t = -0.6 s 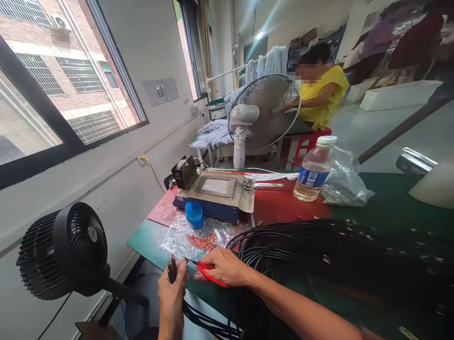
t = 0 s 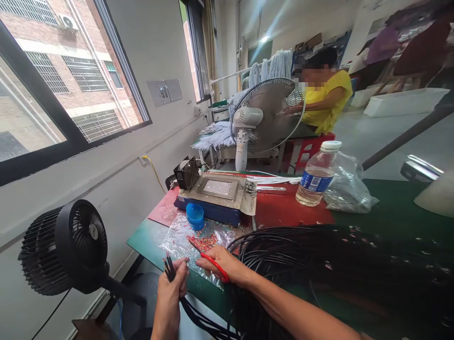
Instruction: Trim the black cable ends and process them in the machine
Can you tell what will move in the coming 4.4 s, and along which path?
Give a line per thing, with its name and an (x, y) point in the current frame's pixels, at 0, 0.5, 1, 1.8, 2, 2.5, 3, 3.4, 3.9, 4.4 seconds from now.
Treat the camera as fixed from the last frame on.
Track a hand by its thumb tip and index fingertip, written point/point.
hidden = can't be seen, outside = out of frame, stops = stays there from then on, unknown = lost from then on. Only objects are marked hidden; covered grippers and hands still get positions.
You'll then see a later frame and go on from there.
red-handled scissors: (209, 259) (200, 282) (202, 292) (206, 296) (202, 292) (201, 295) (200, 297) (200, 295) (199, 296) (198, 291)
handful of black cables: (180, 295) (179, 328) (179, 339) outside (177, 339) (176, 339) outside outside outside (172, 339)
left hand: (186, 263)/(188, 261) (190, 300)/(194, 303) (189, 310)/(197, 323) (191, 314)/(199, 322) (188, 310)/(195, 313) (184, 310)/(193, 322) (184, 312)/(194, 321) (182, 312)/(190, 318) (185, 310)/(190, 305) (181, 308)/(188, 308)
right hand: (196, 261)/(210, 274) (189, 295)/(205, 307) (191, 305)/(208, 322) (191, 310)/(208, 325) (188, 299)/(203, 322) (187, 305)/(204, 327) (187, 305)/(204, 329) (188, 303)/(202, 325) (186, 303)/(198, 324) (184, 302)/(202, 314)

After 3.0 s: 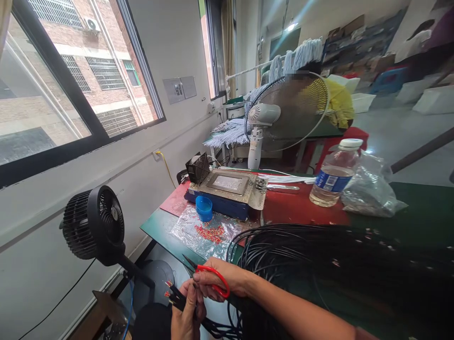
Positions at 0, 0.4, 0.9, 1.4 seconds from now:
left hand: (191, 283)/(199, 292) (189, 283)/(196, 289) (191, 282)/(196, 280) (188, 280)/(194, 281)
right hand: (194, 275)/(208, 296) (195, 274)/(206, 293) (193, 274)/(202, 293) (192, 274)/(206, 287)

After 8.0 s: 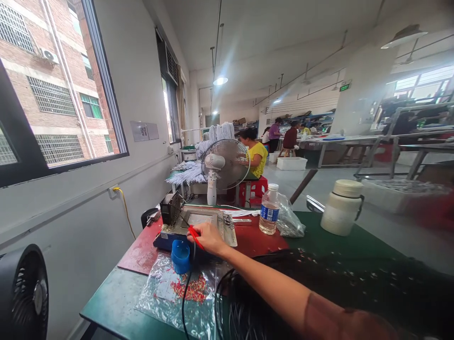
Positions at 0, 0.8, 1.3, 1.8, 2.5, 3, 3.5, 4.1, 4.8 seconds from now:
red-handled scissors: (194, 235) (218, 245) (311, 242) (239, 323) outside outside outside outside outside
single black cable: (186, 288) (200, 253) (284, 280) hidden hidden hidden hidden hidden hidden
left hand: (151, 270)/(154, 267) (148, 285)/(152, 281) (150, 287)/(153, 287) outside outside outside outside outside outside
right hand: (190, 236)/(192, 238) (205, 249)/(201, 250) (316, 245)/(313, 244) (231, 335)/(230, 335) outside outside outside outside outside

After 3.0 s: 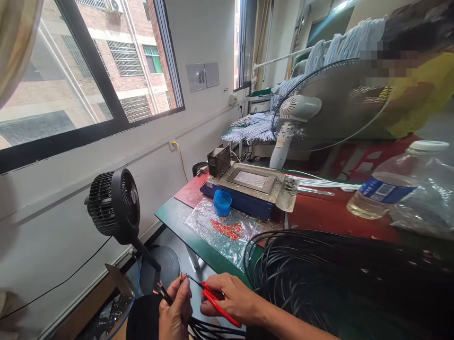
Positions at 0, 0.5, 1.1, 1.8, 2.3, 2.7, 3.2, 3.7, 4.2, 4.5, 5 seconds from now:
red-handled scissors: (211, 297) (213, 296) (213, 293) (218, 272) (219, 270) (221, 276) (221, 276) (221, 277) (221, 278) (221, 276) (219, 268)
handful of black cables: (175, 307) (177, 306) (177, 303) (189, 304) (192, 306) (192, 306) (192, 307) (192, 308) (193, 309) (192, 309) (192, 306)
left hand: (186, 280)/(184, 277) (188, 278)/(187, 277) (191, 275)/(188, 276) (201, 285)/(201, 278) (203, 285)/(206, 285) (203, 286)/(207, 297) (206, 288)/(208, 295) (205, 288)/(209, 297) (207, 292)/(211, 297) (205, 290)/(209, 294) (203, 286)/(206, 287)
right hand: (204, 308)/(215, 306) (202, 302)/(224, 300) (204, 298)/(222, 301) (207, 272)/(212, 291) (208, 272)/(214, 292) (209, 279)/(223, 303) (209, 277)/(221, 302) (209, 280)/(220, 302) (211, 286)/(221, 303) (210, 282)/(221, 299) (208, 273)/(215, 288)

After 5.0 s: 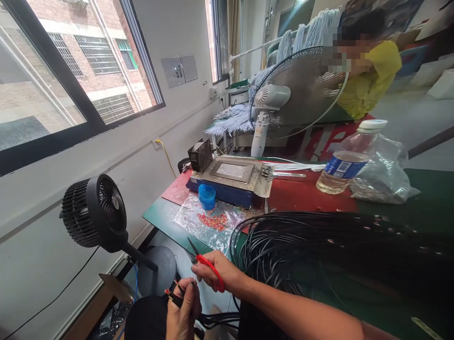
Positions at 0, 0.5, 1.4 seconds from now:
red-handled scissors: (204, 263) (207, 272) (205, 271)
right hand: (192, 269)/(202, 283) (193, 274)/(209, 291) (192, 277)/(205, 291)

